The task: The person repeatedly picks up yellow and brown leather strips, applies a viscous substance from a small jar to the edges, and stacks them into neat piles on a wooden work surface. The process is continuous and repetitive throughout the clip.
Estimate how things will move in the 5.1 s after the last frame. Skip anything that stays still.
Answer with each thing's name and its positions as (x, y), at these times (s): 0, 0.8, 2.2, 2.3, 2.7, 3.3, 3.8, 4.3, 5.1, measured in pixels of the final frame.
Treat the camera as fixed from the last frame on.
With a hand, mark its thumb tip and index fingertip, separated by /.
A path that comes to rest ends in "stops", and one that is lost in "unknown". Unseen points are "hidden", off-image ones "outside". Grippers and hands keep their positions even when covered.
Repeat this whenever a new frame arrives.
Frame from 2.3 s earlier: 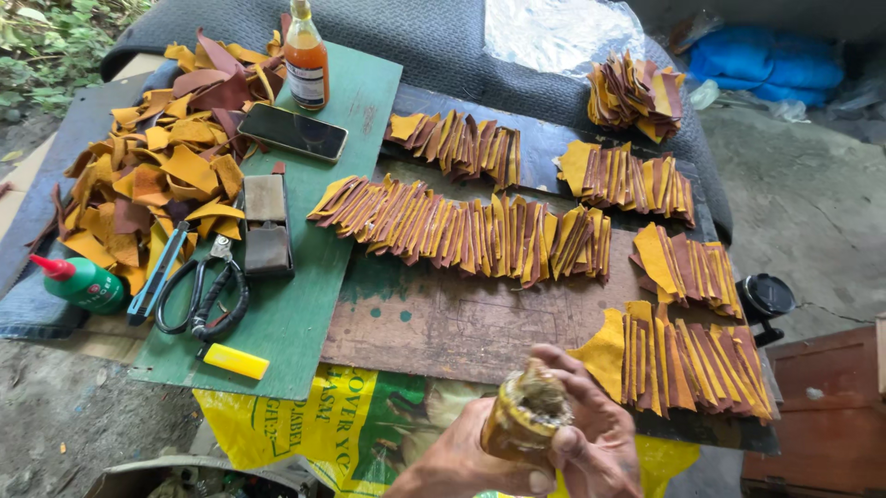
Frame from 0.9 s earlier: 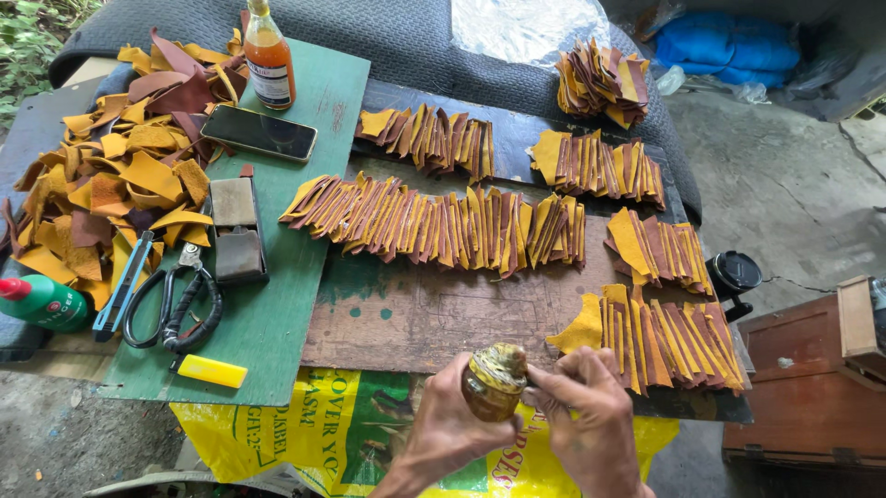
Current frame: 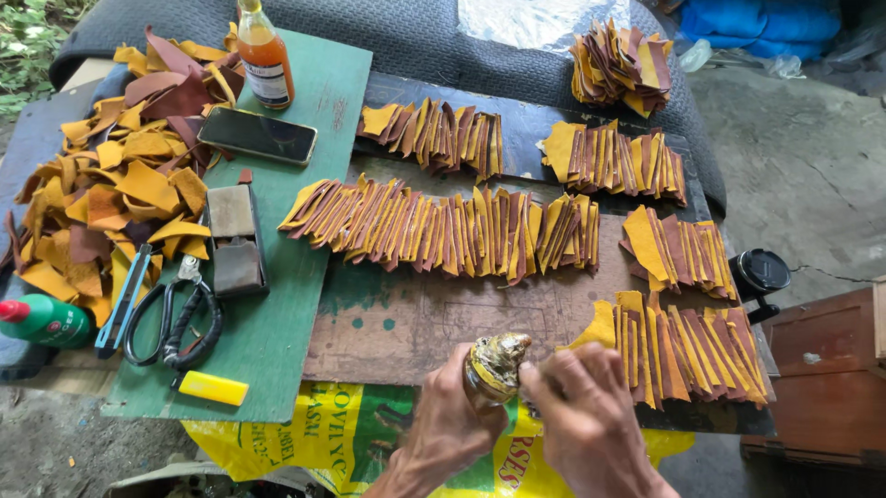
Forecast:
small glass glue jar: (493, 371) (502, 342) (509, 306) (510, 310) (508, 311) (510, 312) (513, 326) (496, 303) (512, 344)
left hand: (497, 399)/(490, 353) (501, 367)/(495, 329) (532, 332)/(507, 291) (533, 338)/(508, 290) (539, 339)/(513, 289) (531, 346)/(526, 300) (491, 354)/(549, 318) (513, 331)/(519, 304) (471, 354)/(549, 354)
right hand: (536, 388)/(531, 369) (540, 343)/(532, 325) (530, 356)/(519, 312) (535, 336)/(521, 302) (532, 335)/(533, 309) (543, 336)/(540, 311) (554, 334)/(546, 309) (530, 338)/(532, 295) (565, 339)/(556, 322)

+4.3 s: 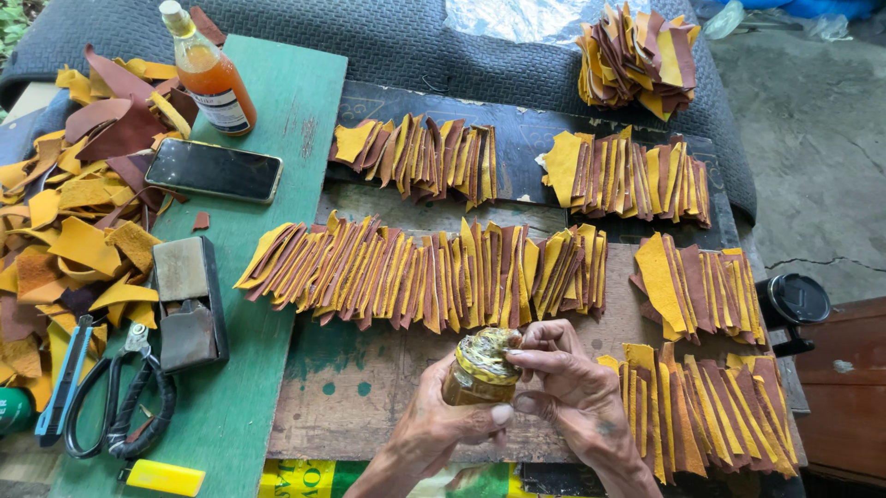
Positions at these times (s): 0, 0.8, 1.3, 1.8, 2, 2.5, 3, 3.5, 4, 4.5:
small glass glue jar: (482, 371) (499, 427) (485, 359) (494, 372) (491, 373) (463, 344) (482, 347) (457, 354) (314, 254) (349, 176)
left hand: (498, 413)/(510, 364) (451, 439)/(541, 442) (492, 379)/(473, 328) (488, 394)/(477, 336) (489, 401)/(480, 342) (461, 365)/(438, 312) (485, 370)/(463, 321) (492, 374)/(439, 317) (366, 266)/(347, 247) (360, 199)/(333, 154)
right hand: (522, 411)/(522, 364) (558, 431)/(549, 408) (548, 401)/(532, 378) (529, 363)/(522, 356) (526, 367)/(519, 356) (512, 444)/(492, 340) (484, 388)/(480, 328) (476, 385)/(486, 348) (469, 484)/(461, 443) (522, 403)/(525, 405)

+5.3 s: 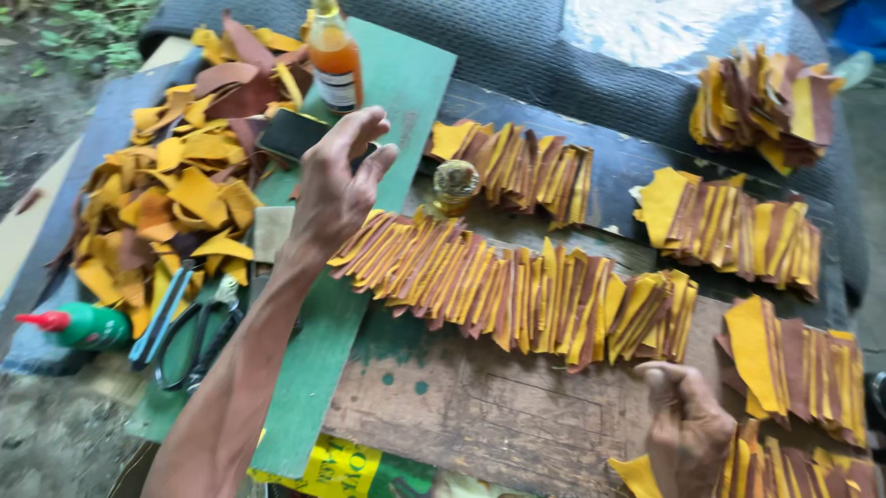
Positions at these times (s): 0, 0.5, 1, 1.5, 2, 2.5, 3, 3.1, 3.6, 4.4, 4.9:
brown and yellow leather strips held together: hidden hidden (351, 222) (345, 180) (346, 189) (384, 206) (312, 185) (313, 197) (284, 183) (322, 174) (522, 375)
yellow leather strip: hidden hidden hidden (338, 221) (338, 221) (338, 221) (368, 253) (366, 258) (328, 228) (352, 227) (352, 227)
left hand: (388, 156)/(374, 120) (324, 241)/(329, 193) (346, 238)/(342, 196) (325, 206)/(312, 170) (331, 201)/(315, 162) (366, 222)/(354, 181) (304, 202)/(290, 164) (302, 210)/(287, 174) (274, 212)/(256, 176) (318, 215)/(293, 168) (511, 386)/(494, 328)
right hand: (656, 376)/(649, 370) (393, 292)/(362, 253) (396, 283)/(368, 259) (386, 281)/(356, 255) (453, 313)/(448, 299) (492, 334)/(508, 308) (413, 249)/(416, 204) (412, 243)/(411, 198) (347, 209)/(343, 158) (489, 267)/(494, 243) (555, 378)/(579, 348)

